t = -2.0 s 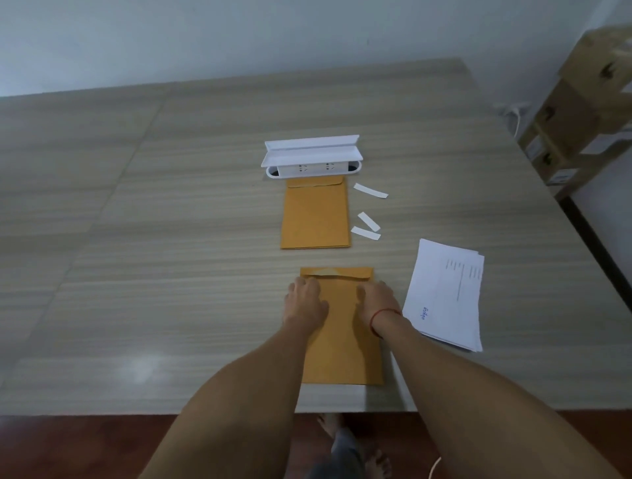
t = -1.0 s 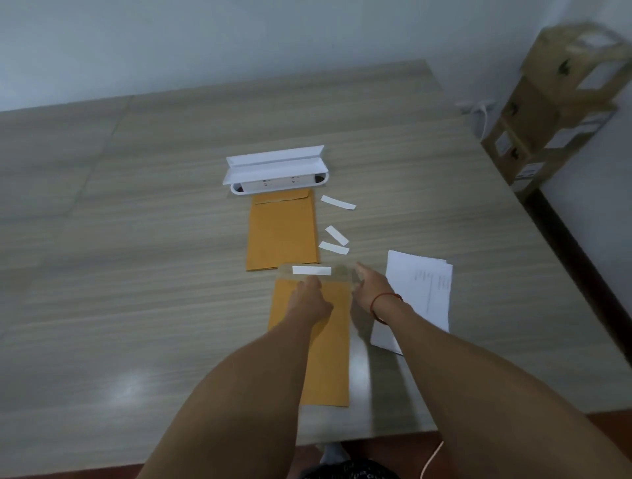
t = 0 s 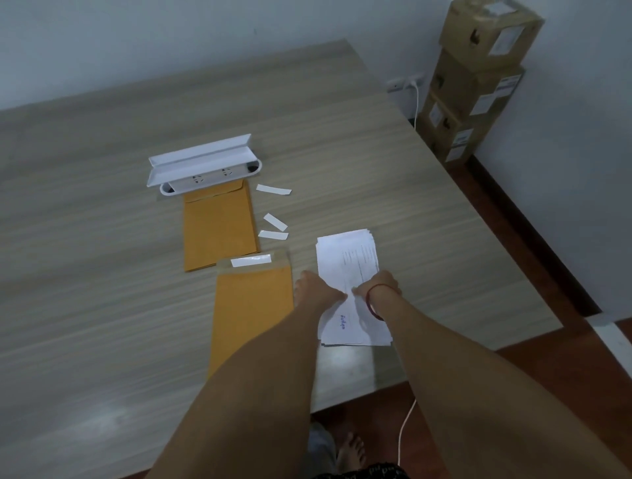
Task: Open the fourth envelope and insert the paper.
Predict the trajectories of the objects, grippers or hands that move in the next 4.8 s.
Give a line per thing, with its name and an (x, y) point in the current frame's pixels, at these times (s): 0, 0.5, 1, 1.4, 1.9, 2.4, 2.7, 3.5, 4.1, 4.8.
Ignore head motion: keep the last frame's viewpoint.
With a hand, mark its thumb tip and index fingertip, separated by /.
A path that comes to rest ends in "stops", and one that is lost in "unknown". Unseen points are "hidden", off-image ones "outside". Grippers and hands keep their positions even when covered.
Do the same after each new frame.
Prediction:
orange envelope with torn patch on flap: (251, 319) (251, 319) (251, 319) (242, 320) (241, 321) (243, 323) (237, 324) (237, 310) (233, 316) (234, 322)
white printed paper sheets: (351, 287) (332, 274) (276, 265) (279, 218) (272, 221) (267, 223) (255, 221) (241, 244) (243, 254) (247, 258)
left hand: (348, 295)/(322, 287) (304, 254)/(301, 254) (237, 251)/(238, 251) (254, 295)/(239, 271) (256, 299)/(243, 273) (257, 299)/(244, 275) (252, 293)/(235, 278) (236, 263)/(230, 269) (234, 264)/(230, 271) (236, 268)/(232, 275)
right hand: (354, 288)/(369, 285) (338, 272)/(339, 263) (288, 267)/(287, 263) (291, 225)/(291, 218) (283, 227)/(282, 221) (277, 228)/(275, 223) (264, 228)/(266, 224) (257, 232)/(257, 228) (259, 249)/(258, 248) (262, 247)/(257, 237)

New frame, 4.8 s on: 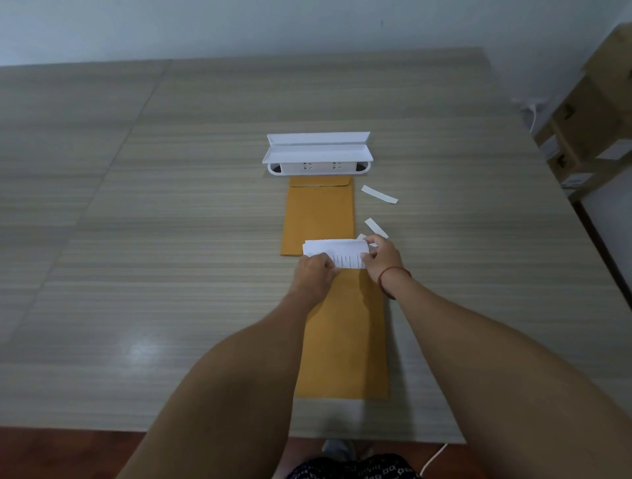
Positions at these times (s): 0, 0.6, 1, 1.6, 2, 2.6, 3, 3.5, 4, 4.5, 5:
orange envelope with torn patch on flap: (344, 330) (336, 334) (334, 334) (332, 329) (338, 337) (339, 340) (337, 344) stops
white adhesive backing strip: hidden hidden hidden (336, 258) (336, 264) (329, 271) (329, 271) (328, 271) (326, 273) (360, 247) (360, 247)
left hand: (335, 267)/(329, 273) (327, 268)/(323, 274) (328, 269)/(323, 273) (329, 260)/(323, 267) (326, 270)/(323, 276) (328, 291)/(303, 262) (327, 292)/(302, 262) (327, 293)/(302, 261) (326, 294)/(302, 261) (327, 294)/(302, 261) (329, 295)/(310, 252)
right hand: (367, 254)/(362, 242) (355, 264)/(350, 262) (357, 267)/(347, 269) (340, 275)/(342, 269) (344, 279)/(344, 277) (344, 274)/(347, 268) (342, 273)/(345, 270) (339, 271)/(347, 267) (340, 273)/(345, 273) (378, 258)/(378, 255) (351, 281)/(347, 265)

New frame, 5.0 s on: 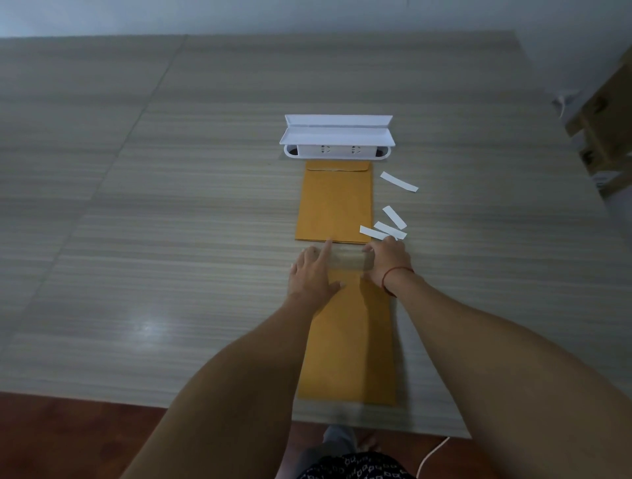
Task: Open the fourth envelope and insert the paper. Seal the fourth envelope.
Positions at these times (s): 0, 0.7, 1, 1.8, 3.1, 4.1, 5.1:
orange envelope with torn patch on flap: (349, 333) (351, 333) (348, 333) (352, 333) (336, 218) (326, 210) (341, 237)
stack of sealed orange envelopes: (336, 201) (336, 201) (336, 201) (336, 201) (336, 201) (331, 150) (340, 168)
white adhesive backing strip: (376, 234) (376, 234) (376, 234) (376, 234) (388, 218) (408, 225) (408, 225)
white adhesive backing strip: (390, 230) (390, 230) (390, 230) (390, 230) (415, 215) stops
left hand: (344, 282)/(327, 237) (336, 305)/(344, 276) (320, 301)/(320, 272) (332, 316)/(301, 302) (332, 198)/(301, 195) (325, 185)/(294, 195) (344, 241)/(299, 225)
right hand: (368, 269)/(363, 253) (370, 308)/(354, 275) (378, 313)/(372, 276) (381, 321)/(390, 307) (392, 223)/(398, 204) (337, 191)/(360, 191) (362, 239)/(379, 226)

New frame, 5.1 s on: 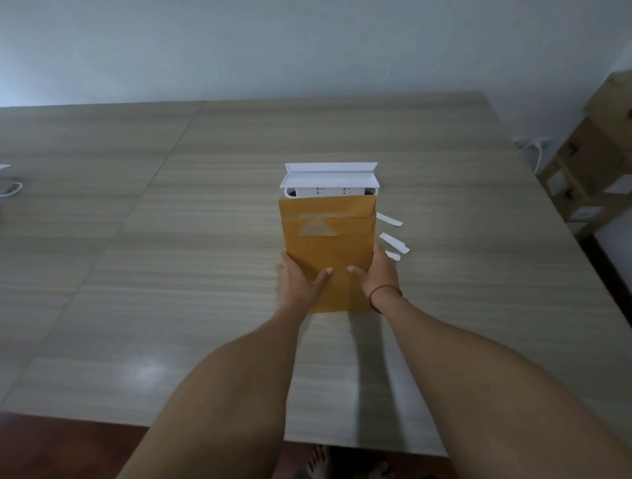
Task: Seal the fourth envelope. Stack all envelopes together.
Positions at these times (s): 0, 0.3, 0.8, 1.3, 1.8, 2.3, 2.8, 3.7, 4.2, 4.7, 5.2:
orange envelope with torn patch on flap: (331, 265) (328, 262) (326, 262) (323, 264) (327, 265) (331, 266) (337, 272) (328, 269) (325, 269) (328, 256) (366, 244)
stack of sealed orange envelopes: (328, 205) (330, 215) (333, 211) (334, 208) (336, 204) (335, 205) (339, 213) (332, 217) (329, 220) (332, 208) hidden
left hand: (333, 267)/(294, 254) (324, 271)/(291, 257) (332, 266)/(294, 255) (315, 211)/(291, 217) (323, 211)/(293, 216) (314, 212)/(296, 218) (319, 198)/(300, 220) (289, 202)/(293, 228) (283, 210)/(287, 236) (319, 234)/(293, 228) (363, 228)/(327, 211)
right hand: (349, 266)/(364, 255) (346, 269)/(362, 253) (352, 272)/(362, 256) (345, 258)/(359, 249) (347, 232)/(374, 213) (357, 229)/(376, 220) (363, 222)/(382, 236) (361, 230)/(362, 233) (359, 221)/(364, 237) (355, 245)/(363, 237) (394, 235)/(412, 225)

